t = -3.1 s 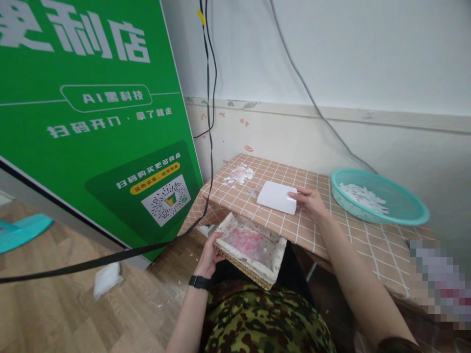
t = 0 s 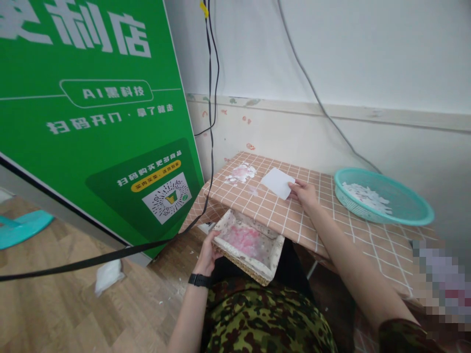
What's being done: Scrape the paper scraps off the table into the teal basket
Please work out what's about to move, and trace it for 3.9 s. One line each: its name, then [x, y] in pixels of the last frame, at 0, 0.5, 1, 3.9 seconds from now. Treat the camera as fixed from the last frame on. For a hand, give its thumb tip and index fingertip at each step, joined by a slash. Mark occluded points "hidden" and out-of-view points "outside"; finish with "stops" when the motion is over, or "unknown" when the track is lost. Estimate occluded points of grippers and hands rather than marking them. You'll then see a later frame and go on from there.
white scraper card: [278, 182] [273, 188] [268, 184] [282, 198]
right hand: [288, 185]/[289, 180] [284, 183]/[284, 180] [279, 183]/[279, 178] [297, 203]/[297, 199]

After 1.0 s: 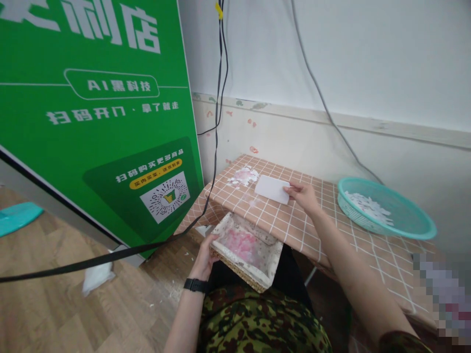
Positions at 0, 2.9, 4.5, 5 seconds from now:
white scraper card: [272, 189] [286, 204] [275, 208] [276, 196]
right hand: [284, 188]/[283, 184] [302, 210]/[302, 206] [293, 212]/[291, 207] [290, 199]/[289, 196]

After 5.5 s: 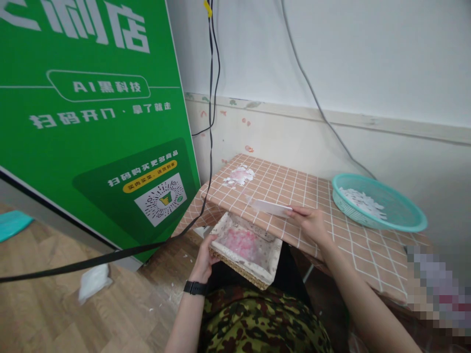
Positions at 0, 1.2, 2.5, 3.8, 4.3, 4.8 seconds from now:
white scraper card: [271, 208] [263, 212] [268, 204] [258, 202] [257, 202] [260, 212]
right hand: [288, 212]/[286, 207] [280, 213]/[277, 209] [282, 210]/[279, 205] [273, 203]/[271, 199] [271, 202]/[269, 199] [275, 216]/[272, 212]

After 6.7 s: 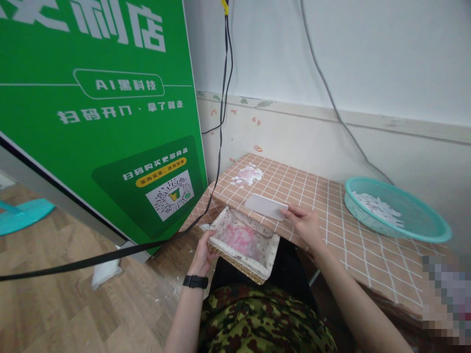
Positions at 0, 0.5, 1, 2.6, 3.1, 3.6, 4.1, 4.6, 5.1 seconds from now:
cloth-lined wicker basket: [243, 244] [244, 253] [244, 286] [300, 179] [322, 184] [348, 188] stops
white scraper card: [266, 207] [273, 211] [280, 206] [396, 238] [390, 245] [382, 254] [373, 266] [271, 151] [258, 162]
teal plastic basket: [395, 210] [395, 210] [395, 210] [403, 191] [379, 197] [349, 205] [309, 215] [240, 236] [239, 234]
left hand: [215, 232]/[217, 233] [213, 236]/[217, 237] [210, 238]/[219, 237] [283, 166]/[284, 168] unknown
right hand: [283, 210]/[281, 206] [290, 212]/[288, 209] [296, 209]/[294, 206] [409, 217]/[398, 223] unknown

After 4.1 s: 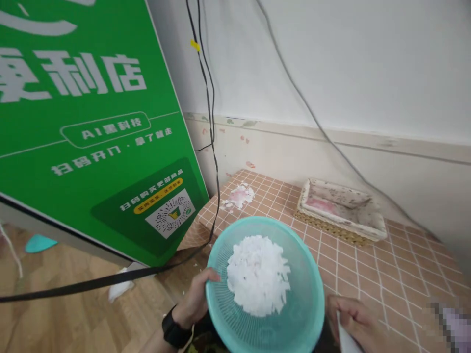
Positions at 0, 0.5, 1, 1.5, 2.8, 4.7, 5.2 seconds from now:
white scraper card: [347, 336] [257, 176] [246, 185] [226, 203] [266, 186] [265, 204] [263, 203]
teal plastic basket: [265, 286] [210, 288] [218, 275] [215, 289] [234, 306] [228, 300] [228, 299]
left hand: [220, 277]/[231, 270] [186, 288]/[192, 289] [199, 275]/[203, 278] [200, 277]/[209, 275] [209, 290]/[215, 288] [209, 287]/[216, 282] [208, 286]/[216, 280]
right hand: [334, 305]/[336, 326] [261, 182]/[261, 180] [248, 186]/[247, 186] [232, 201]/[232, 195] [271, 194]/[274, 188] [272, 201]/[273, 200] [269, 202]/[270, 201]

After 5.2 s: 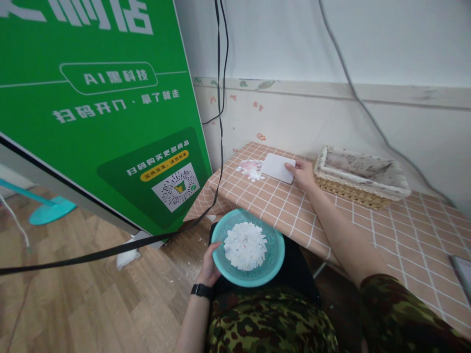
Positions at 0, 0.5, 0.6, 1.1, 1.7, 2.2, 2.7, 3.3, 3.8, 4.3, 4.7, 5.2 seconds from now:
white scraper card: [278, 168] [270, 173] [270, 171] [272, 173] [268, 175] [266, 180] [269, 177] [276, 181] [276, 181] [275, 180] [275, 181] [280, 175]
left hand: [222, 244]/[229, 239] [218, 237]/[223, 235] [216, 236]/[222, 234] [214, 230]/[221, 229] [216, 232]/[222, 231] stops
right hand: [285, 165]/[285, 166] [279, 169]/[279, 171] [279, 169]/[279, 170] [280, 169]/[280, 170] [278, 174]/[276, 172] [275, 179]/[276, 175] [278, 177]/[279, 172] [282, 179]/[281, 175] [283, 178]/[282, 174] [280, 177]/[278, 171] [281, 178]/[278, 172] [285, 173]/[286, 169]

